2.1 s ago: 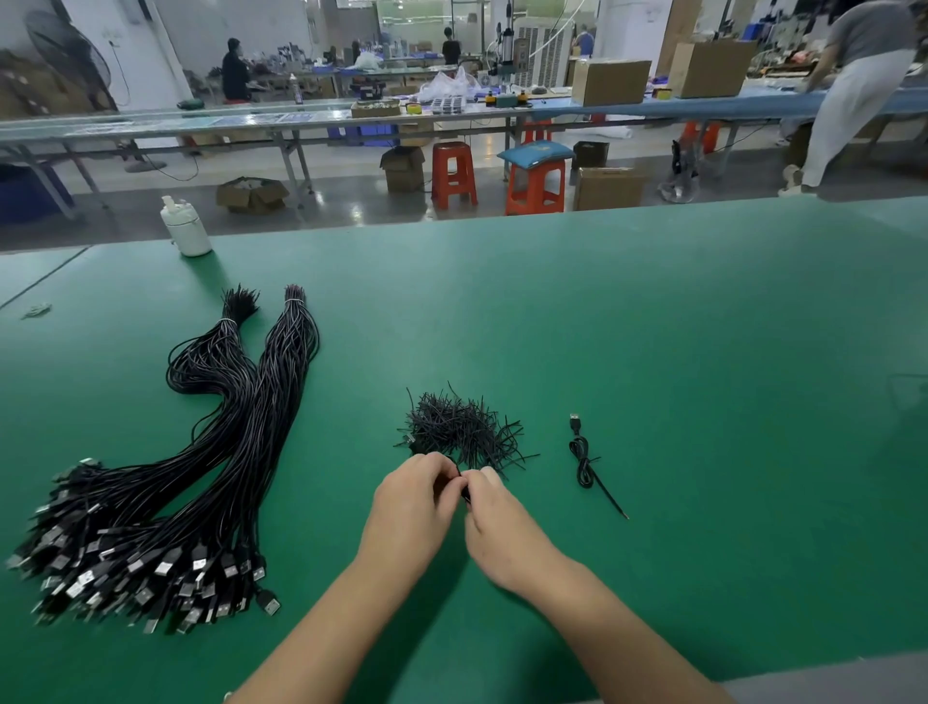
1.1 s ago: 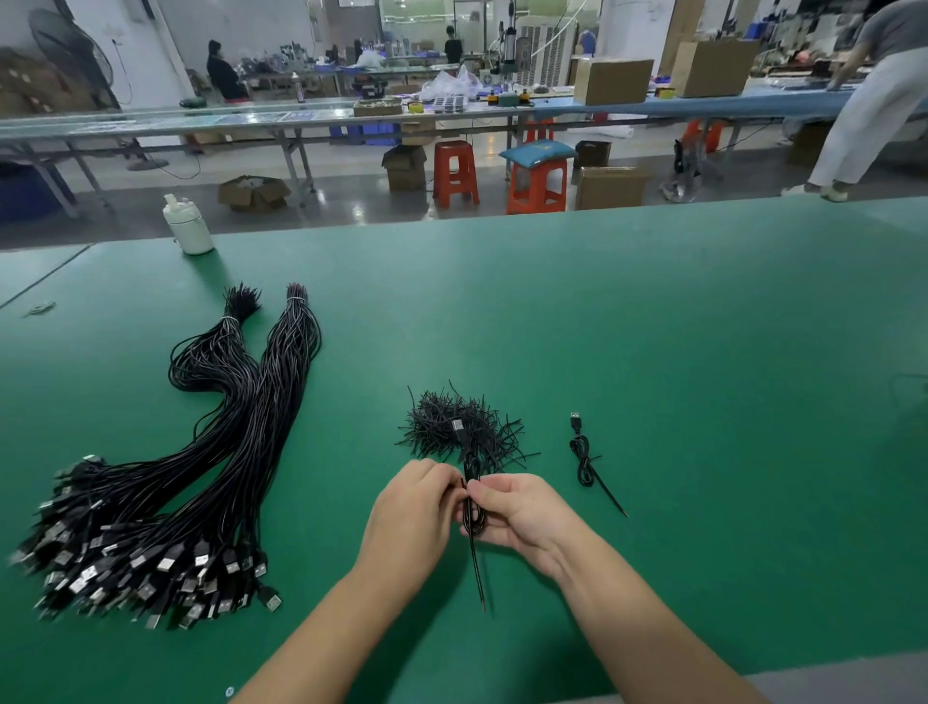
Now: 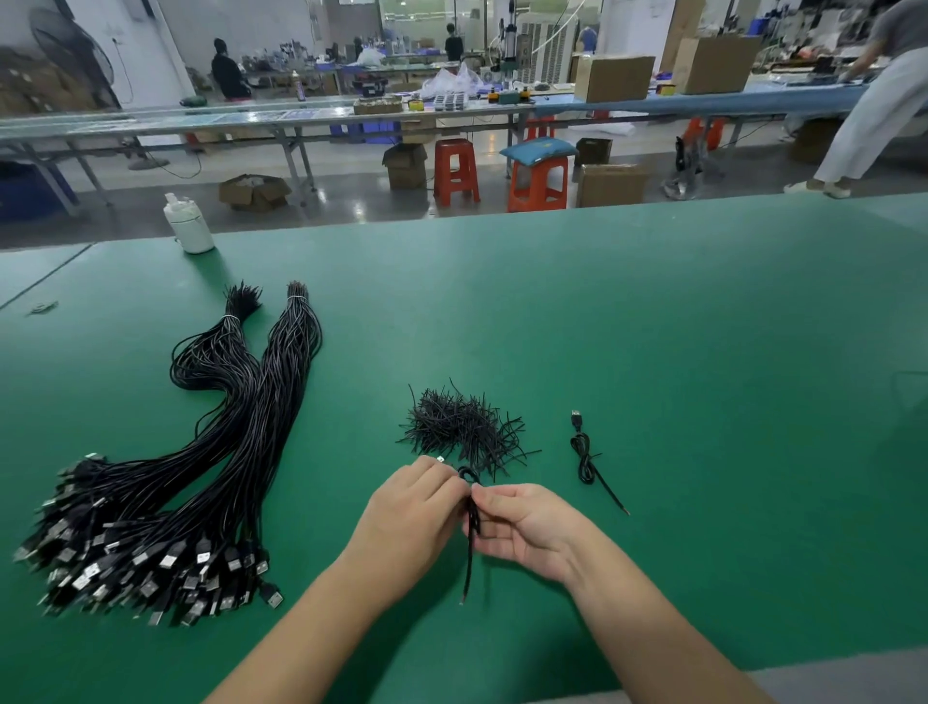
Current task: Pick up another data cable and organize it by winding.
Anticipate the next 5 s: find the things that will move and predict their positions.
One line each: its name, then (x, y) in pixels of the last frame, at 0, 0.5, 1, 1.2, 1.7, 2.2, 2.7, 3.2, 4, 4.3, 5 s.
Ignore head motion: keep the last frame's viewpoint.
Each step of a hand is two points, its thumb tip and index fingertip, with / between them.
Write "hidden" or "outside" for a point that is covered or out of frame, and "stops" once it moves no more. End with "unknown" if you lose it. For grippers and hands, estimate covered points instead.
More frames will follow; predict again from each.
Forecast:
black USB data cable: (471, 508) (459, 486) (462, 494) (461, 493) (457, 479) (463, 497) (452, 488) (458, 485) (464, 470) (462, 474) (465, 486)
left hand: (462, 498)/(464, 499) (446, 480)/(447, 484) (443, 481)/(445, 485) (442, 479)/(444, 487) (441, 480)/(443, 486) (449, 481)/(448, 486) (438, 480)/(441, 485) (437, 475)/(439, 483) (454, 476)/(452, 489) stops
right hand: (464, 493)/(458, 503) (461, 478)/(455, 473) (468, 466)/(459, 465) (472, 475)/(453, 462) (457, 483)/(447, 466) (466, 469)/(463, 474) (457, 484)/(446, 485) (469, 477)/(447, 468) (466, 465)/(466, 464) (465, 461)/(464, 464) (468, 466)/(456, 475)

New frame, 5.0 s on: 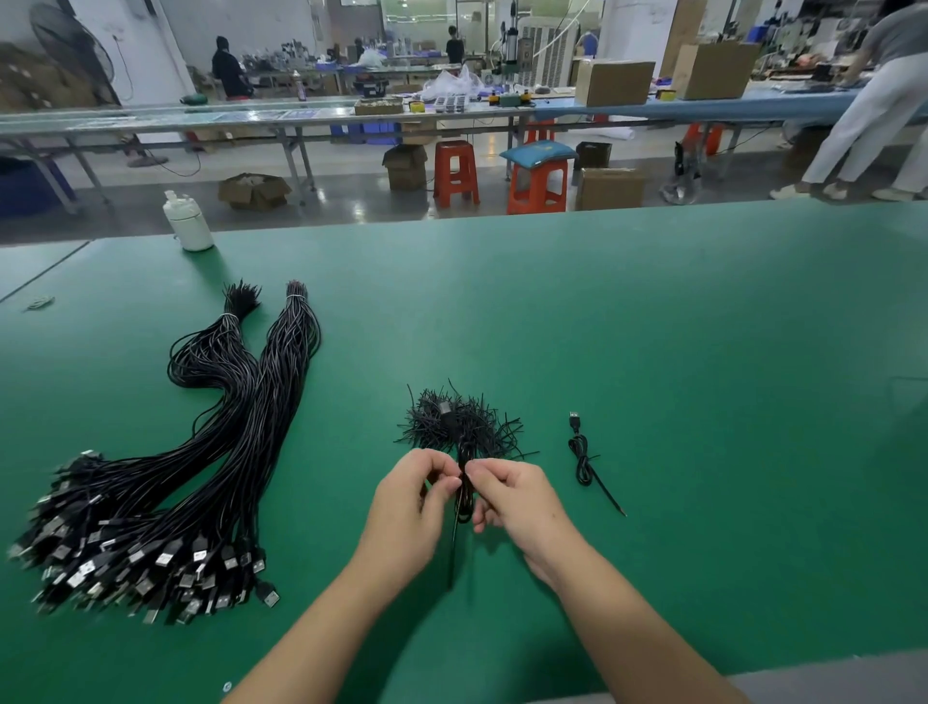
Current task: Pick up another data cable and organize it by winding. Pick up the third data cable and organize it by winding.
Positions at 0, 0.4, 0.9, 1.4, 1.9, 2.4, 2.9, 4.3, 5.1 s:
black USB data cable: (464, 486) (489, 486) (564, 446) (574, 450) (587, 455) stops
black USB data cable: hidden hidden hidden hidden hidden (247, 467) (286, 452) (455, 497) (422, 508)
left hand: (448, 479)/(453, 483) (456, 488)/(452, 473) (409, 513)/(409, 512) (407, 513)/(408, 514) (368, 503)/(374, 472) (242, 506)/(233, 487) (266, 486)/(280, 466) (451, 448)/(477, 481) (382, 440)/(427, 428)
right hand: (467, 467)/(455, 475) (489, 463)/(483, 477) (562, 431)/(573, 443) (557, 432)/(566, 433) (507, 481)/(512, 475) (509, 482)/(510, 485) (506, 483)/(508, 488) (474, 484)/(454, 484) (439, 512)/(446, 561)

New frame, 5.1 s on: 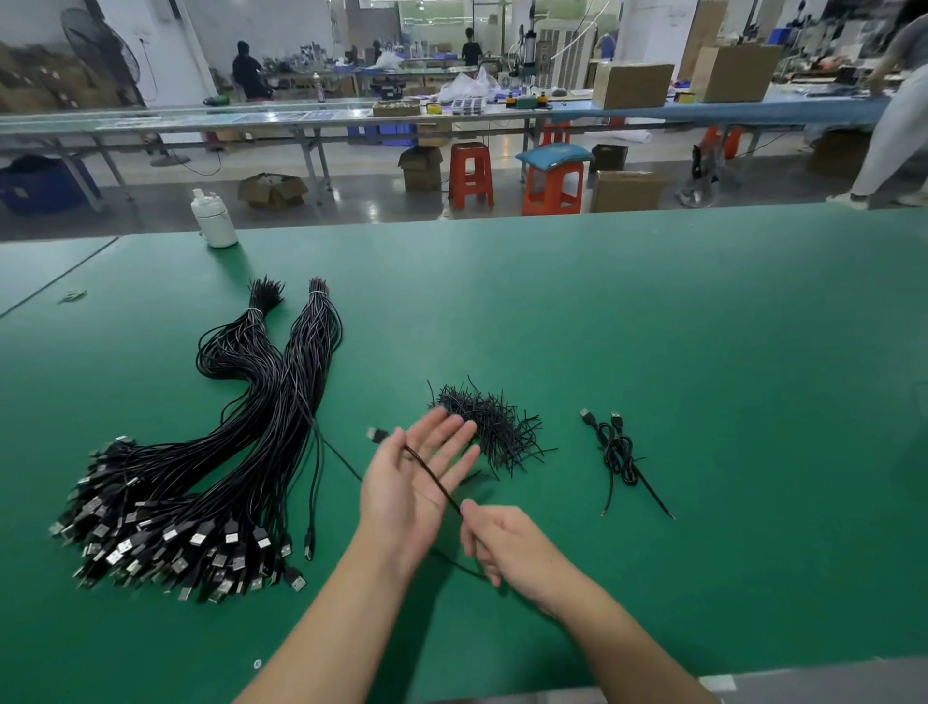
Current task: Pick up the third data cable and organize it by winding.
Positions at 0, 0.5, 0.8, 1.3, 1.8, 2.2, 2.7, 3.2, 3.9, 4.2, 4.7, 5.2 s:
black USB data cable: (447, 496) (485, 493) (459, 482) (448, 470) (424, 463) (445, 496) (445, 472) (455, 487) (476, 488) (483, 484) (476, 495) (467, 490)
left hand: (408, 431)/(452, 420) (473, 509)/(484, 528) (427, 445)/(461, 442) (404, 390)/(445, 387) (402, 421)/(435, 417) (461, 485)/(472, 516) (445, 436)/(473, 438) (452, 436)/(471, 451) (491, 448)/(498, 491) (484, 456)/(466, 494) (491, 483)/(474, 488) (477, 477)/(469, 493)
right hand: (463, 501)/(471, 548) (505, 473)/(497, 490) (493, 486)/(488, 520) (511, 478)/(522, 515) (472, 487)/(495, 529) (496, 462)/(496, 498) (468, 499)/(461, 530) (455, 516)/(464, 454) (456, 515)/(462, 465) (484, 496)/(485, 474) (475, 522)/(470, 507) (465, 507)/(463, 507)

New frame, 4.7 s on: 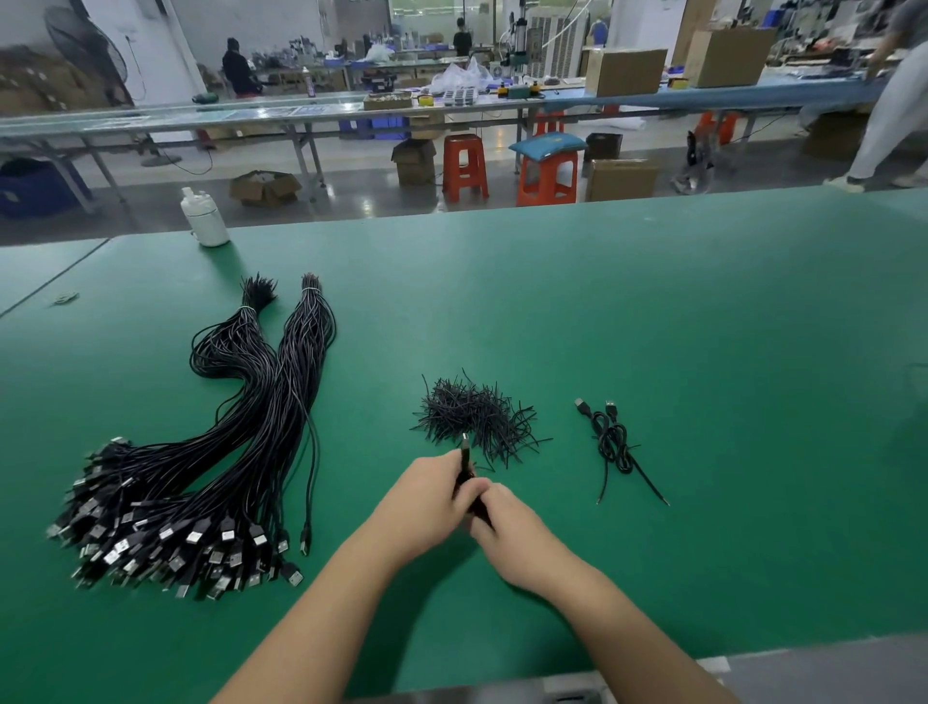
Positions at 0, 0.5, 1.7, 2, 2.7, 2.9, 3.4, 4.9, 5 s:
black USB data cable: (470, 486) (461, 482) (488, 485) (487, 488) (492, 515) (488, 514) (481, 508) (469, 492) (465, 494)
black twist tie: hidden hidden (437, 464) (471, 491) (485, 492) (489, 493) hidden hidden hidden
left hand: (484, 474)/(468, 480) (471, 469)/(463, 485) (405, 466)/(415, 470) (458, 488)/(473, 490) (461, 517)/(483, 510) (481, 486)/(481, 495) (472, 490)/(475, 500) (460, 485)/(453, 487) (451, 480)/(445, 484)
right hand: (470, 513)/(464, 499) (459, 499)/(458, 499) (483, 501)/(488, 534) (483, 503)/(476, 514) (489, 505)/(495, 528) (491, 507)/(488, 526) (477, 513)/(483, 534) (468, 502)/(479, 491) (474, 503)/(475, 466)

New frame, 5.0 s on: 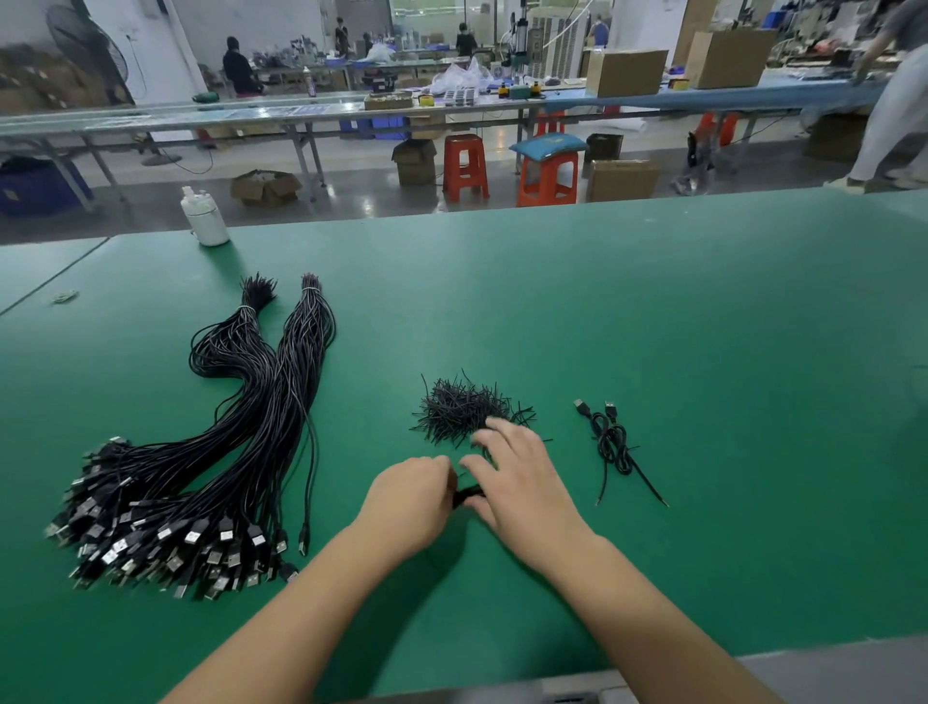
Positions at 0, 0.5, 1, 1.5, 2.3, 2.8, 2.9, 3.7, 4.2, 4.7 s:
black USB data cable: (464, 495) (457, 483) (467, 486) (478, 490) (478, 477) (488, 494) (489, 494) (490, 496) (498, 508) (569, 465)
black twist tie: hidden (450, 481) (461, 472) (474, 470) (462, 470) (478, 480) (479, 481) (481, 483) (491, 497) hidden
left hand: (450, 481)/(444, 485) (450, 477)/(451, 479) (453, 471)/(454, 475) (468, 478)/(466, 474) (458, 478)/(457, 477) (468, 482)/(467, 485) (466, 479)/(466, 484) (467, 479)/(468, 485) (461, 499)/(478, 492) (396, 493)/(399, 484)
right hand: (473, 504)/(474, 467) (474, 496)/(454, 456) (462, 475)/(466, 491) (480, 460)/(483, 494) (476, 488)/(460, 467) (482, 463)/(485, 450) (484, 466)/(476, 466) (485, 468)/(475, 493) (481, 481)/(477, 504) (561, 449)/(568, 458)

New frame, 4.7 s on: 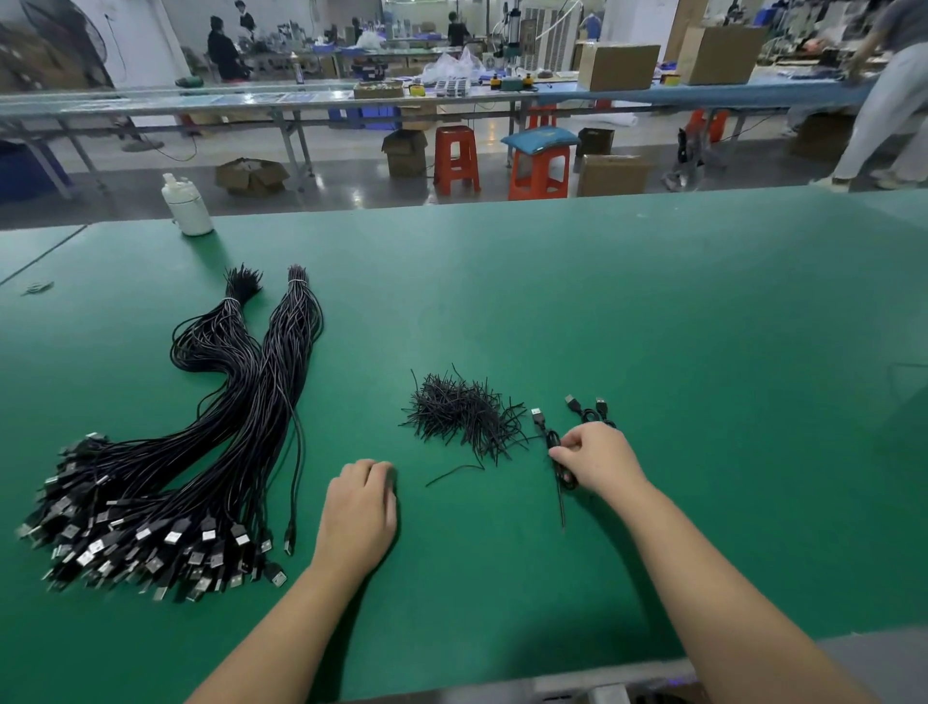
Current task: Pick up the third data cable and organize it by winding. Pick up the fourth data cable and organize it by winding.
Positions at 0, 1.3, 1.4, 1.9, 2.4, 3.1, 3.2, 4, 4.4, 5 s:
black USB data cable: (560, 462) (592, 441) stops
black USB data cable: (302, 456) (302, 456) (302, 456) (302, 456) (292, 441) (354, 447) (368, 452) (442, 452) (433, 468) (426, 471)
left hand: (384, 490)/(388, 481) (382, 497)/(386, 490) (382, 499)/(385, 491) (356, 484)/(371, 468) (279, 469)/(300, 464) (357, 455)/(337, 463) (369, 462)/(355, 467) (443, 441)/(463, 433) (445, 450)/(477, 443) (425, 447)/(463, 446)
right hand: (552, 446)/(559, 454) (554, 424)/(566, 404) (511, 443)/(515, 425) (502, 471)/(499, 471) (502, 471)/(497, 474) (500, 469)/(495, 472) (499, 468)/(495, 473) (450, 463)/(434, 485) (438, 476)/(419, 491) (441, 475)/(423, 502)

